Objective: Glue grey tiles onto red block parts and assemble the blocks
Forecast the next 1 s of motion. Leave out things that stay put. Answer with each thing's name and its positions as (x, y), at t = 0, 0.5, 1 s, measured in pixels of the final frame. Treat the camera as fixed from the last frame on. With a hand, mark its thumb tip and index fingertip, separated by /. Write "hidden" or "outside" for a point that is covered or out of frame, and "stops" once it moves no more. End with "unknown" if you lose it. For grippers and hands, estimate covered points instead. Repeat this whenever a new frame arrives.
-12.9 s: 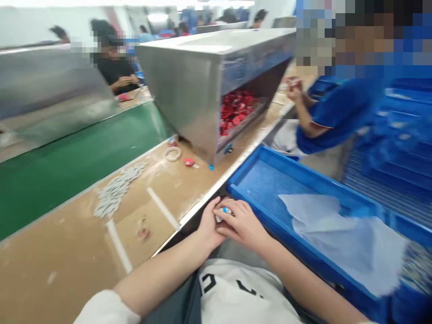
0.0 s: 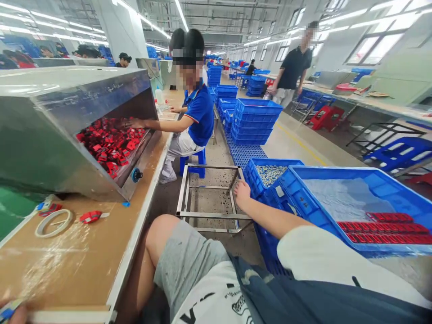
metal frame stand: (212, 198) (150, 229) (150, 229)
right hand: (229, 172)/(227, 174) outside outside

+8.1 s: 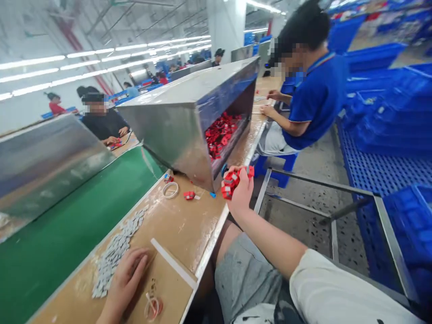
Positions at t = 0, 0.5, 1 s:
handful of red block parts: (235, 182) (225, 130) hidden
left hand: (144, 258)/(147, 253) (194, 239)/(209, 222) (190, 242)/(204, 227)
right hand: (239, 169)/(233, 174) (225, 122)/(222, 125) (218, 122)/(208, 126)

